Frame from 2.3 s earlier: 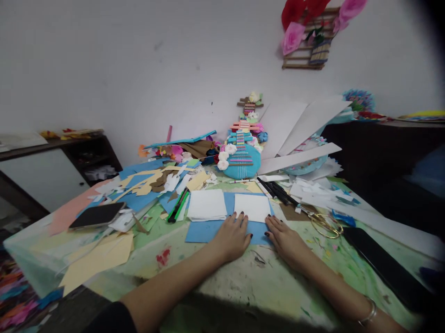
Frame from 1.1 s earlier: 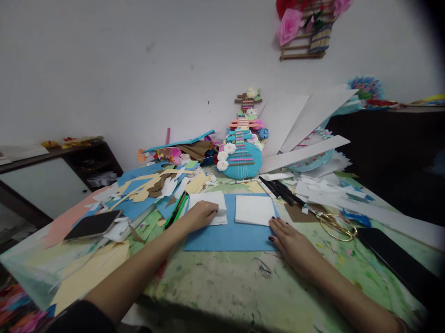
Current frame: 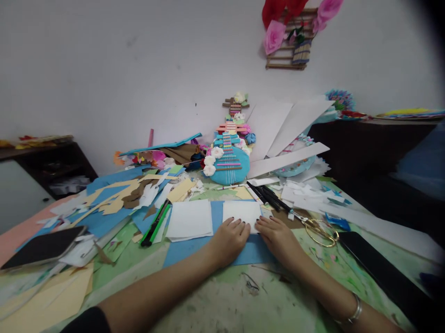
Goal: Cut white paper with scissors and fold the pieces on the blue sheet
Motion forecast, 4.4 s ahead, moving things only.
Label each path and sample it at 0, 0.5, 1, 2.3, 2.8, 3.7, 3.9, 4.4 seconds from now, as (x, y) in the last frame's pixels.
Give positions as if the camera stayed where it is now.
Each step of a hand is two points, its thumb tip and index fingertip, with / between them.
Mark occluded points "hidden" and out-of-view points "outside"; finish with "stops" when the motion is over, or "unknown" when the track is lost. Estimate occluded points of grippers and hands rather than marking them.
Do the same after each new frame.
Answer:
left hand: (246, 236)/(249, 231) (229, 231)/(233, 232) (228, 231)/(231, 233) (223, 232)/(227, 233) (224, 230)/(226, 232) (222, 227)/(221, 231) (222, 227)/(220, 231) (223, 227)/(228, 223)
right hand: (262, 230)/(251, 228) (262, 230)/(251, 230) (261, 232)/(252, 234) (262, 234)/(256, 235) (263, 231)/(263, 234) (263, 229)/(264, 234) (262, 229)/(264, 234) (262, 230)/(261, 225)

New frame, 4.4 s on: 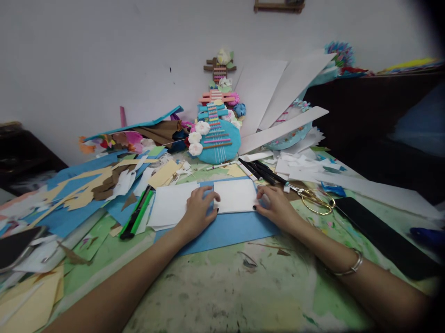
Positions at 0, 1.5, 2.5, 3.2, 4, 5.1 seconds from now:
left hand: (215, 208)/(220, 203) (218, 227)/(225, 210) (235, 203)/(233, 187) (227, 204)/(226, 185) (166, 196)/(155, 192) (164, 188)/(165, 184)
right hand: (258, 206)/(256, 201) (258, 225)/(251, 210) (231, 221)/(237, 197) (236, 222)/(247, 193) (248, 207)/(245, 185) unknown

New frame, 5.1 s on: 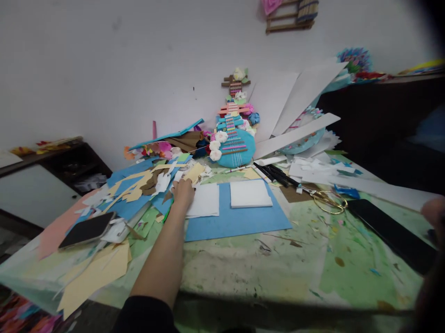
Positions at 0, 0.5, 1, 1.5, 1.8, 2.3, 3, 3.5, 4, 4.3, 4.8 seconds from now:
white paper piece: (204, 199) (203, 198) (213, 187) (248, 188) (250, 191) stops
left hand: (192, 187)/(192, 185) (190, 182)/(191, 180) (196, 170)/(196, 167) (231, 171)/(232, 171) (232, 179)/(231, 173) (241, 211)/(241, 205) (242, 208)/(242, 194) (242, 200)/(242, 190) (243, 201)/(242, 189) (246, 215)/(247, 193) (244, 211)/(244, 191)

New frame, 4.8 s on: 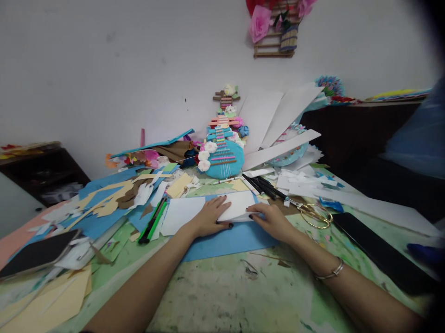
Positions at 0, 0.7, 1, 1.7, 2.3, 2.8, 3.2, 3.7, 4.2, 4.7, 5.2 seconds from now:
left hand: (230, 226)/(231, 203) (230, 220)/(233, 205) (229, 220)/(234, 206) (228, 219)/(235, 206) (231, 212)/(234, 202) (234, 197)/(237, 199) (236, 202)/(239, 201) (226, 219)/(226, 223) (223, 218)/(220, 220) stops
right hand: (253, 215)/(246, 213) (254, 215)/(246, 213) (254, 215)/(246, 213) (254, 216)/(246, 213) (253, 218)/(246, 213) (254, 218)/(246, 213) (253, 219)/(246, 215) (254, 216)/(249, 212) (256, 216)/(258, 218) stops

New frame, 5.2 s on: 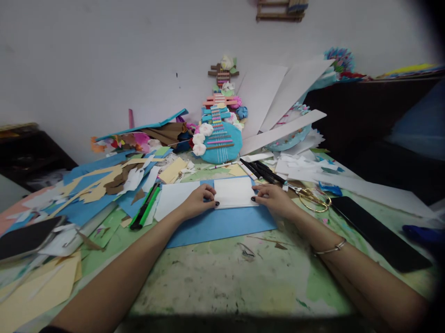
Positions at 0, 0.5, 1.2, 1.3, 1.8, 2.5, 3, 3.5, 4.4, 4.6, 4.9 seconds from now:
left hand: (218, 203)/(213, 206) (218, 204)/(213, 207) (218, 205)/(213, 206) (218, 205)/(213, 207) (216, 205)/(228, 206) (229, 215)/(231, 212) (220, 215)/(225, 207) (229, 217)/(235, 205) (213, 222)/(219, 207) (211, 216)/(215, 209) (192, 215)/(195, 214)
right hand: (254, 199)/(258, 204) (254, 200)/(257, 204) (254, 201)/(258, 204) (253, 201)/(258, 204) (254, 201)/(255, 199) (238, 217)/(231, 210) (250, 217)/(247, 206) (239, 218)/(235, 201) (245, 216)/(252, 201) (249, 212)/(253, 206) (251, 208)/(254, 209)

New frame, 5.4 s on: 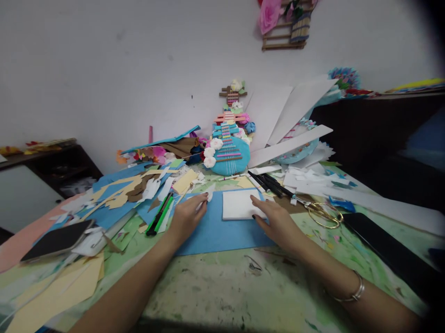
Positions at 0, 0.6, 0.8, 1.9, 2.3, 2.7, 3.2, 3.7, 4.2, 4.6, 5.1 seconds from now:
white paper piece: (197, 197) (240, 202) (242, 202) (244, 202) (244, 202) stops
left hand: (207, 205)/(211, 203) (231, 220)/(237, 215) (223, 215)/(229, 215) (226, 218)/(221, 215) (228, 220)/(228, 217) (226, 217)/(227, 216) (224, 217)/(225, 217) (224, 218)/(224, 219) (226, 215)/(228, 211) (228, 218)/(231, 219) (229, 220)/(231, 216)
right hand: (257, 215)/(250, 198) (260, 211)/(251, 208) (263, 211)/(255, 207) (271, 211)/(257, 201) (270, 207)/(258, 201) (267, 210)/(257, 204) (266, 212)/(256, 206) (265, 208)/(257, 206) (266, 210)/(256, 208) (266, 209)/(257, 209) (266, 215)/(256, 209)

